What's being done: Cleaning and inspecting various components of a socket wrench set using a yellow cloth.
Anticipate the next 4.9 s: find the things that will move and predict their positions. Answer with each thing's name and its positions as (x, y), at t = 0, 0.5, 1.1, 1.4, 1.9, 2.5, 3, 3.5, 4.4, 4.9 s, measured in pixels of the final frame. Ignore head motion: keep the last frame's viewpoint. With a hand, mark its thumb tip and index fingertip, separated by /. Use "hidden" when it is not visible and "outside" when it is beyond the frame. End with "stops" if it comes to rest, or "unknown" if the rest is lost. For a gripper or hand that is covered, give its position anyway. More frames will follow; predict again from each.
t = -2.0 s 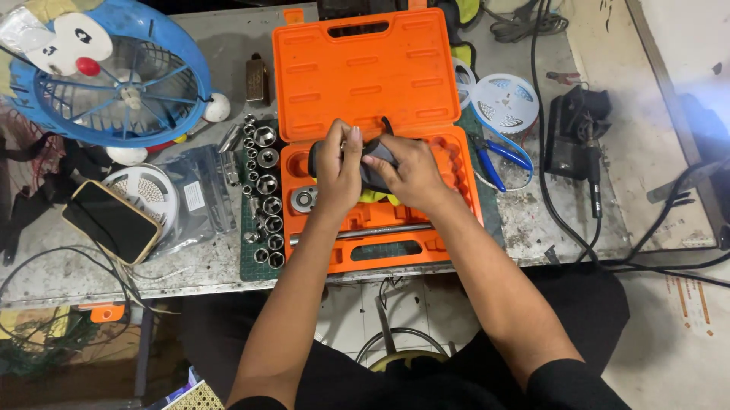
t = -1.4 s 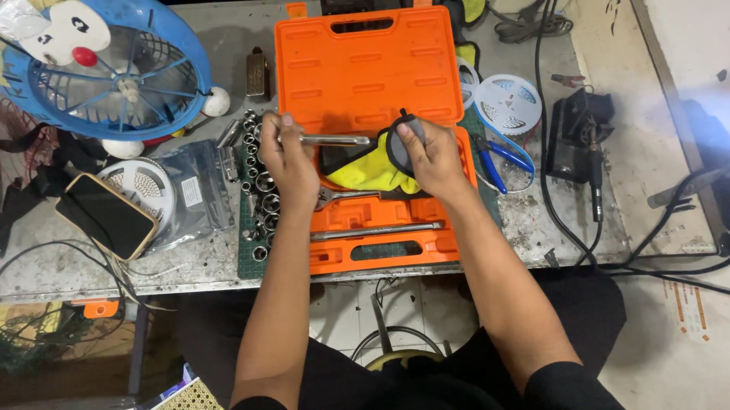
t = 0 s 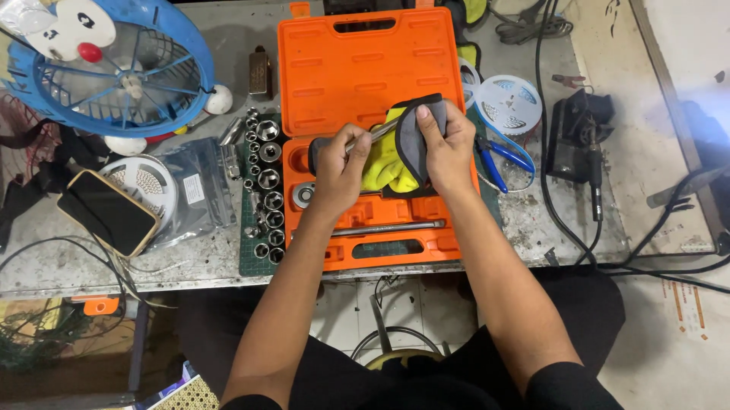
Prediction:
short chrome extension bar: (376, 133) (379, 140) (400, 136) (410, 123) (437, 140) (440, 123) (373, 124) (357, 138) (366, 128) (380, 136)
yellow and grey cloth: (399, 150) (401, 161) (409, 150) (413, 144) (468, 149) (423, 155) (387, 165) (387, 186) (401, 205) (474, 180)
left hand: (368, 136)/(370, 150) (381, 142)/(377, 143) (395, 146)/(391, 154) (397, 134)/(390, 133) (400, 141)/(396, 136) (414, 133)/(415, 101) (349, 102)/(363, 112) (316, 100)/(344, 101) (371, 128)/(367, 105) (389, 137)/(383, 120)
right hand: (422, 107)/(418, 113) (397, 132)/(401, 130) (440, 112)/(423, 112) (443, 107)/(417, 116) (510, 113)/(474, 98) (440, 121)/(426, 132) (385, 140)/(400, 144) (375, 181)/(386, 154) (418, 144)/(411, 160) (498, 112)/(489, 119)

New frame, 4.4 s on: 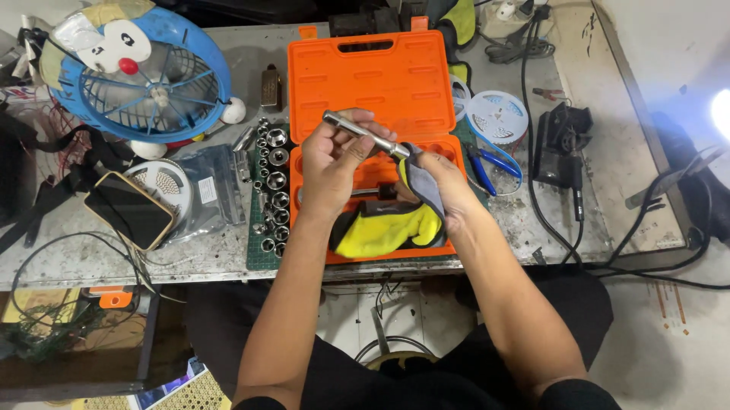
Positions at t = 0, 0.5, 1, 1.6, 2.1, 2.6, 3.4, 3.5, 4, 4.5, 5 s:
short chrome extension bar: (366, 134) (378, 143) (384, 168) (387, 170) (381, 173) (379, 171) stops
yellow and grey cloth: (399, 211) (467, 189) (505, 185) (488, 182) (491, 192) (489, 192) (484, 195) (487, 197) (482, 203) (485, 207) (479, 198)
left hand: (371, 137)/(368, 117) (388, 148)/(383, 132) (393, 170)/(388, 162) (364, 161)/(367, 155) (361, 180)/(358, 167) (360, 178)/(357, 167) (367, 184)/(364, 176) (376, 193)/(371, 184) (390, 193)/(379, 178) (407, 200)/(399, 175) (406, 192)/(399, 171)
right hand: (414, 155)/(408, 169) (487, 126)/(479, 133) (531, 129)/(519, 133) (500, 132)/(491, 139) (416, 175)/(412, 164) (413, 174)/(408, 164) (409, 165)/(413, 158) (412, 166)/(416, 157) (427, 197)/(432, 174) (418, 201)/(428, 174) (469, 163)/(485, 167)

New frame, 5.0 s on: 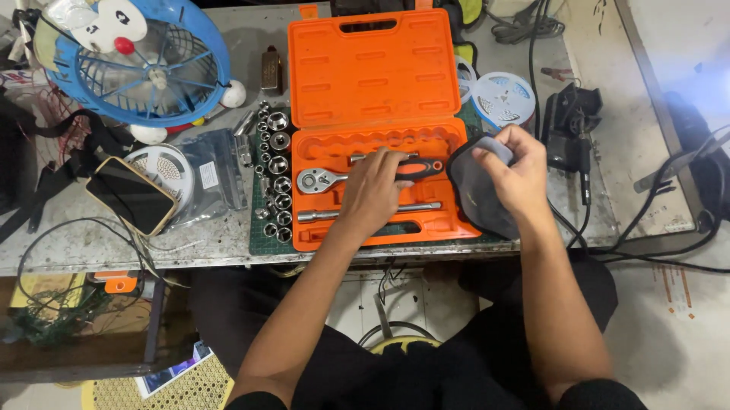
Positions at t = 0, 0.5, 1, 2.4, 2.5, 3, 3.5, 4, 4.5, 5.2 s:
yellow and grey cloth: (485, 188) (504, 192) (551, 181) (490, 214) (492, 215) (493, 212) (492, 215) (488, 212) (462, 167) (446, 160)
ratchet wrench with black and orange handle: (371, 174) (371, 151) (401, 177) (395, 176) (396, 177) (399, 174) (396, 176) (397, 174) (405, 152) (414, 139)
left hand: (410, 181)/(403, 159) (410, 152)/(388, 129) (447, 174)/(437, 150) (426, 180)/(426, 163) (430, 180)/(426, 162) (427, 179)/(427, 165) (423, 177)/(429, 164) (423, 177)/(420, 165) (429, 149)/(419, 144) (425, 128)/(430, 134)
right hand: (475, 151)/(491, 156) (497, 149)/(516, 139) (603, 136)/(598, 124) (452, 184)/(445, 162) (457, 184)/(453, 162) (445, 182)/(443, 162) (436, 191)/(431, 167) (426, 185)/(433, 158) (478, 115)/(488, 91) (468, 110)/(481, 106)

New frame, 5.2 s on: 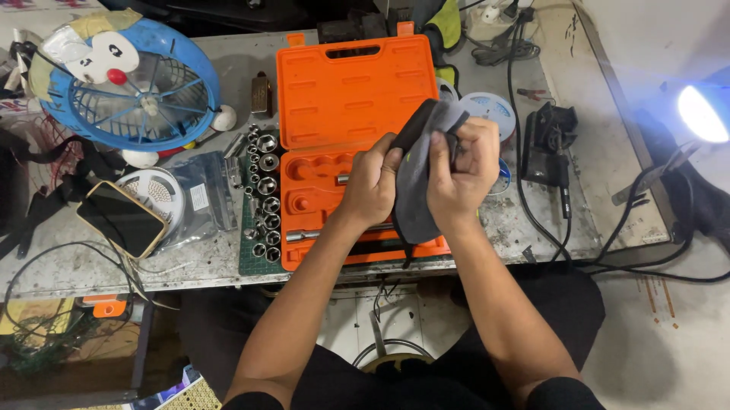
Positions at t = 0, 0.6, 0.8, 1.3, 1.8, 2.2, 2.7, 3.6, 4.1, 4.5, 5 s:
yellow and grey cloth: (422, 177) (407, 173) (400, 188) (400, 205) (402, 208) (428, 207) (460, 191) (444, 187) (452, 178) (469, 168) (464, 185)
ratchet wrench with black and orange handle: (391, 157) (379, 147) (376, 141) (342, 136) (325, 157) (368, 154) (413, 171) (410, 161) (406, 160) (411, 164) (423, 167)
left hand: (401, 146)/(407, 152) (379, 135)/(397, 136) (371, 128)/(384, 132) (303, 117)/(332, 98) (259, 126)/(296, 149) (313, 126)/(316, 129) (399, 200)/(390, 192) (410, 186)/(398, 167) (402, 186)/(396, 168) (403, 188)/(397, 170) (409, 197)/(407, 173)
right hand: (440, 130)/(451, 125) (422, 121)/(435, 107) (401, 136)/(410, 122) (405, 161)/(410, 150) (420, 171)/(417, 141) (430, 166)/(432, 153) (460, 140)/(475, 119) (442, 139)/(434, 120) (453, 125)/(460, 106) (494, 91)/(504, 75) (474, 125)/(463, 125)

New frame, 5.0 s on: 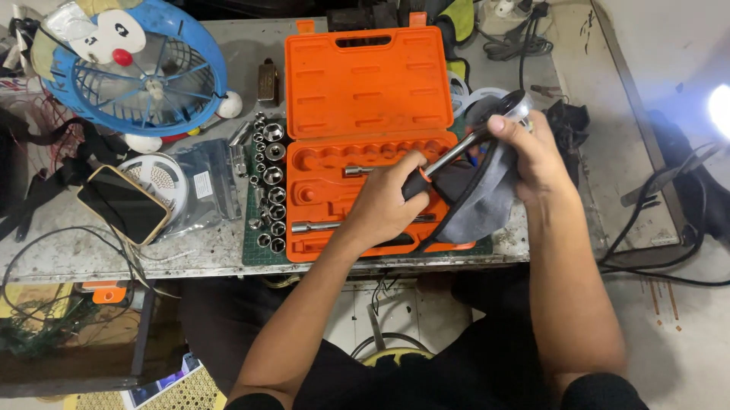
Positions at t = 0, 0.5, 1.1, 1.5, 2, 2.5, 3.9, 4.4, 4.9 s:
yellow and grey cloth: (481, 182) (468, 181) (459, 197) (478, 176) (475, 184) (460, 161) (444, 149) (467, 138) (483, 145)
ratchet wrench with black and orange handle: (439, 163) (443, 157) (454, 159) (427, 141) (434, 148) (427, 158) (426, 165) (433, 167) (426, 164)
left hand: (424, 193)/(422, 169) (431, 189)/(423, 167) (437, 184)/(430, 175) (425, 171)/(406, 173) (420, 195)/(423, 181) (428, 200)/(416, 196) (425, 198)/(422, 181) (431, 204)/(424, 194) (429, 195)/(419, 195)
right hand: (495, 122)/(483, 121) (484, 125)/(478, 135) (482, 146)/(461, 137) (500, 124)/(510, 97) (424, 165)/(429, 143) (475, 122)/(488, 112) (434, 150)/(437, 134) (469, 120)/(470, 104) (531, 78)/(544, 68)

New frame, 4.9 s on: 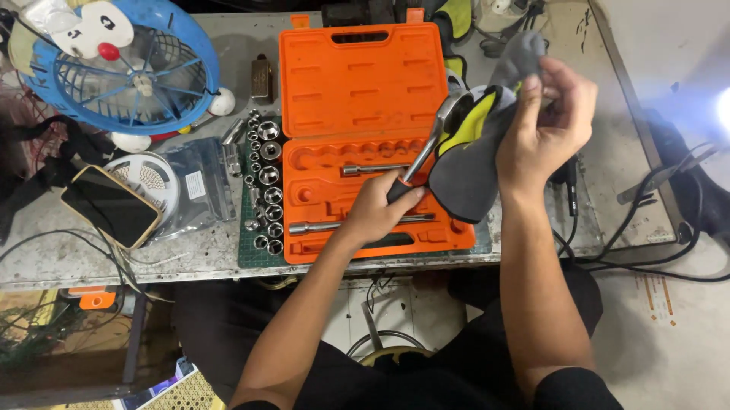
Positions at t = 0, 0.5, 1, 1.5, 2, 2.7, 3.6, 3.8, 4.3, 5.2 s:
yellow and grey cloth: (479, 142) (445, 156) (447, 134) (442, 155) (453, 163) (467, 182) (473, 175) (467, 163) (450, 173) (458, 197)
ratchet wrench with black and orange handle: (420, 161) (408, 156) (402, 165) (404, 171) (413, 161) (420, 161) (420, 149) (422, 154) (414, 164) (405, 169)
left hand: (423, 192)/(413, 193) (414, 179)/(411, 186) (411, 181)/(407, 184) (413, 188)/(409, 184) (399, 188)/(386, 176) (403, 178)/(384, 167) (398, 162)/(388, 155) (394, 162)/(390, 149) (386, 163)/(380, 163) (376, 177)/(381, 166)
right hand: (528, 74)/(541, 63) (442, 129)/(462, 95) (471, 108)/(496, 80) (455, 118)/(471, 100) (493, 125)/(470, 117) (510, 138)/(491, 128) (533, 120)/(515, 104) (514, 112)/(497, 104) (456, 111)/(482, 125) (403, 144)/(428, 164)

